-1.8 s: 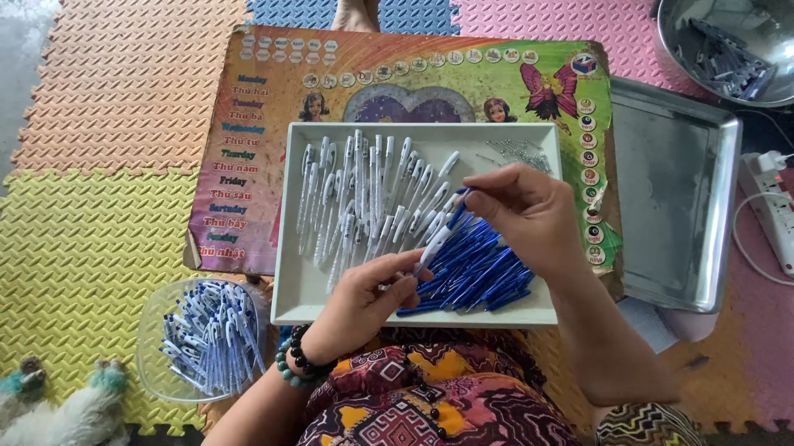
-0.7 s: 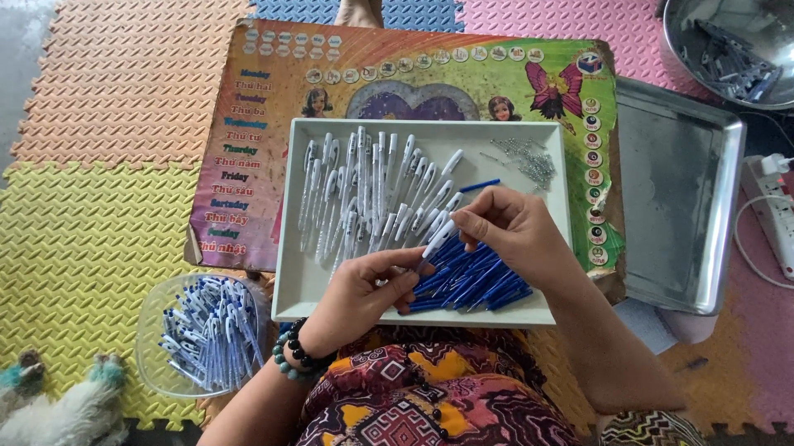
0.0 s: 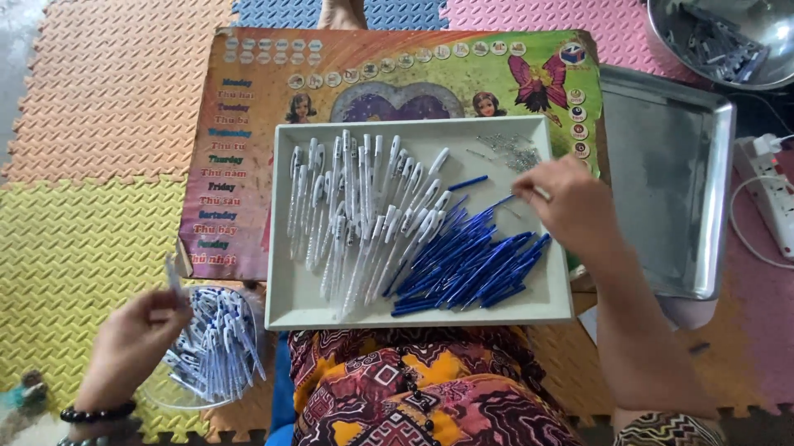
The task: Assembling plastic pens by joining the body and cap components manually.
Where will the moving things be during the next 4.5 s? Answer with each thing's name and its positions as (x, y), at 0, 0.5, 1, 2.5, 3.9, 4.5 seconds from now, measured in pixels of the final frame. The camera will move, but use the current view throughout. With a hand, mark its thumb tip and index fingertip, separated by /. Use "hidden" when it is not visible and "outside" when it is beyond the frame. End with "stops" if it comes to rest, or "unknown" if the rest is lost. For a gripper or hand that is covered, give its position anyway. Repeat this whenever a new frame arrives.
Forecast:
white and clear pen barrel: hidden hidden hidden (392, 245) (400, 255) (410, 259)
thin blue ink refill: hidden hidden hidden hidden (479, 200) (461, 213)
left hand: (193, 312)/(187, 300) (168, 275)/(169, 282) (371, 263)/(365, 252) (381, 263)/(388, 246) (381, 268)/(396, 251) (391, 270)/(405, 253)
right hand: (516, 193)/(515, 188) (520, 207)/(520, 201) (486, 211)/(482, 203) (482, 180)/(482, 178) (509, 176)/(508, 176) (482, 193)/(476, 192)

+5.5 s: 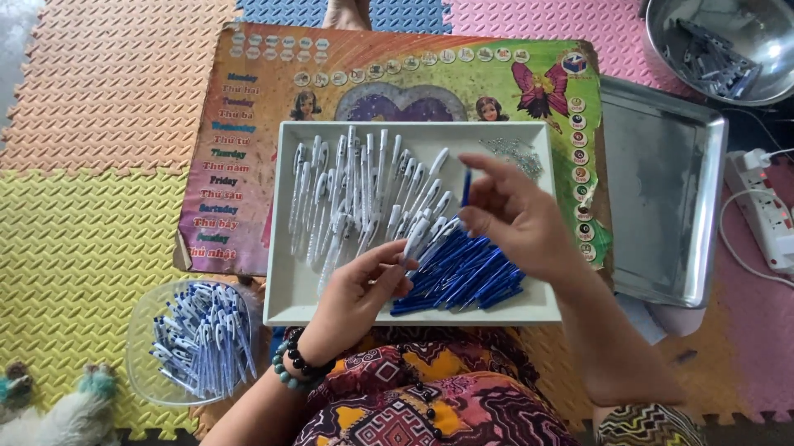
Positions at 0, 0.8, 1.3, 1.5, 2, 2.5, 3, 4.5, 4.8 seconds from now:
white and clear pen barrel: (411, 245) (419, 253) (417, 253) (422, 256) (420, 260) (174, 326) hidden hidden hidden
short blue pen plunger: (466, 188) (448, 213) (447, 226) (449, 232) hidden hidden hidden hidden hidden
left hand: (396, 270)/(408, 242) (401, 276)/(415, 249) (393, 276)/(409, 253) (397, 281)/(412, 256) (399, 284)/(413, 264) (182, 334)/(179, 323) (236, 250)/(237, 234) (384, 269)/(397, 247) (387, 270)/(399, 248)
right hand: (466, 216)/(472, 159) (454, 210)/(450, 189) (461, 220)/(449, 209) (460, 228)/(450, 218) (458, 233)/(444, 221) (525, 194)/(523, 181) (515, 191)/(521, 187) (428, 227)/(426, 219) (422, 234)/(422, 225)

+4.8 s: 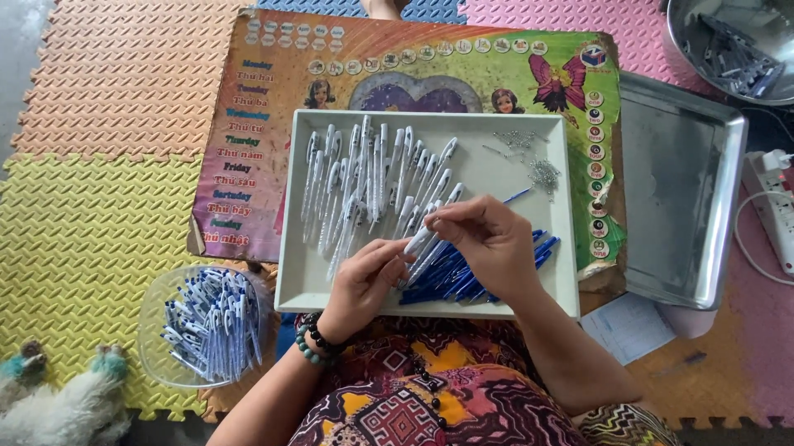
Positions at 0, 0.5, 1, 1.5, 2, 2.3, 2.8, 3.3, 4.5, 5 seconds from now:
white and clear pen barrel: (417, 242) (411, 237) (415, 238) (414, 242) (410, 241) (408, 239) (388, 229) (388, 225) (413, 238) (415, 238)
thin blue ink refill: (515, 197) (508, 192) (502, 187) (455, 203) hidden hidden hidden hidden hidden hidden
short blue pen plunger: hidden hidden hidden hidden hidden hidden (418, 294) hidden (448, 207) (449, 208)
pile of blue pen parts: (457, 273) (457, 273) (457, 273) (457, 273) (457, 273) (464, 248) (467, 220) (458, 208) stops
left hand: (398, 261)/(411, 239) (396, 258)/(407, 234) (397, 259)/(409, 237) (397, 260)/(412, 239) (395, 260)/(408, 239) (394, 258)/(406, 235) (379, 250)/(388, 226) (380, 248)/(385, 224) (395, 257)/(404, 234) (396, 256)/(407, 233)
right hand: (436, 225)/(436, 216) (508, 201)/(504, 199) (480, 212)/(487, 191) (434, 232)/(432, 206) (464, 227)/(461, 218) (457, 310)/(435, 297) (434, 267)/(420, 256) (414, 299)/(423, 295) (456, 207)/(462, 185) (454, 210)/(470, 185)

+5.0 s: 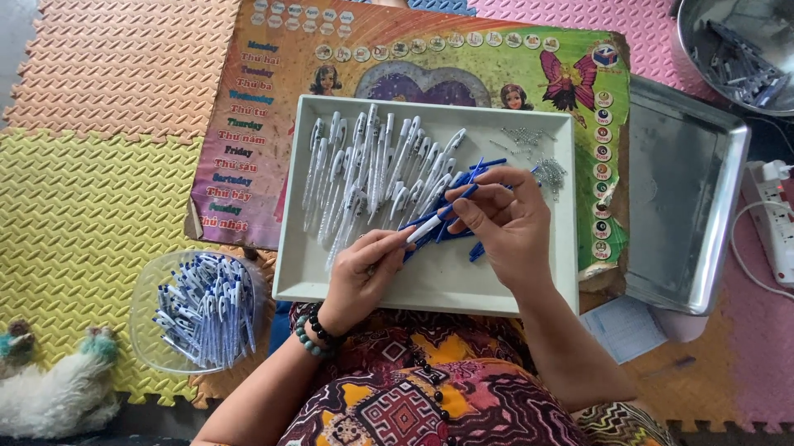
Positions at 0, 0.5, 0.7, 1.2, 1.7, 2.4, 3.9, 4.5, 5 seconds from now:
left hand: (399, 249)/(411, 226) (402, 250)/(412, 231) (401, 250)/(411, 231) (399, 250)/(411, 232) (400, 249)/(410, 231) (396, 251)/(406, 233) (395, 241)/(379, 230) (398, 221)/(388, 215) (418, 243)/(421, 227)
right hand: (460, 204)/(478, 179) (465, 204)/(466, 187) (463, 205)/(465, 190) (462, 209)/(458, 193) (447, 218)/(445, 210) (468, 214)/(464, 182) (518, 183)/(512, 171) (478, 212)/(474, 196) (471, 208)/(477, 195)

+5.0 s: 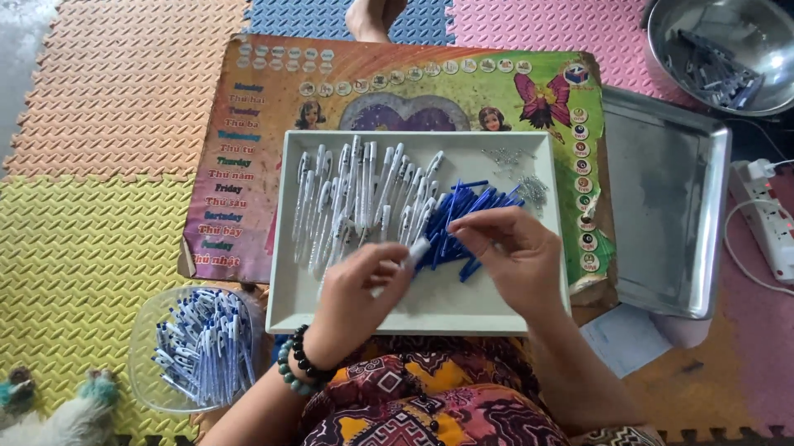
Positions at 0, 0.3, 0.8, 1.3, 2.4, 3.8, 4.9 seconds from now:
white and clear pen barrel: (414, 255) (420, 266) (411, 266) (399, 274) (416, 275) (408, 265) (412, 262)
short blue pen plunger: hidden hidden hidden hidden hidden (456, 223) (439, 243)
left hand: (408, 270)/(410, 254) (413, 280)/(414, 263) (407, 280)/(408, 262) (396, 280)/(383, 221) (416, 290)/(424, 251) (404, 278)/(411, 255) (402, 277)/(412, 259)
right hand: (455, 233)/(461, 221) (439, 250)/(444, 238) (444, 261)/(435, 254) (453, 183)/(472, 187) (496, 170)/(491, 167) (459, 220)/(453, 210) (448, 236)/(446, 222)

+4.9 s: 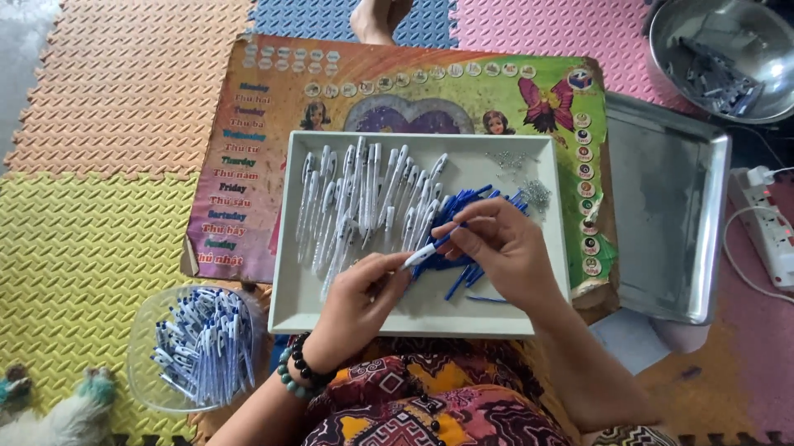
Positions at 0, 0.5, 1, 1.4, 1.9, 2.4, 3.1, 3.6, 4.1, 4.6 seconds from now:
white and clear pen barrel: (416, 259) (424, 261) (422, 262) (293, 319) (194, 363) hidden hidden hidden hidden hidden
left hand: (405, 275)/(415, 257) (408, 282)/(415, 260) (408, 280)/(416, 258) (274, 262)/(277, 239) (204, 363)/(195, 351) (267, 256)/(269, 236) (390, 266)/(389, 245) stops
right hand: (453, 233)/(450, 220) (466, 232)/(466, 223) (453, 246)/(447, 240) (521, 214)/(528, 203) (547, 205)/(548, 200) (533, 197)/(536, 196) (509, 211)/(510, 198) (506, 214)/(505, 203) stops

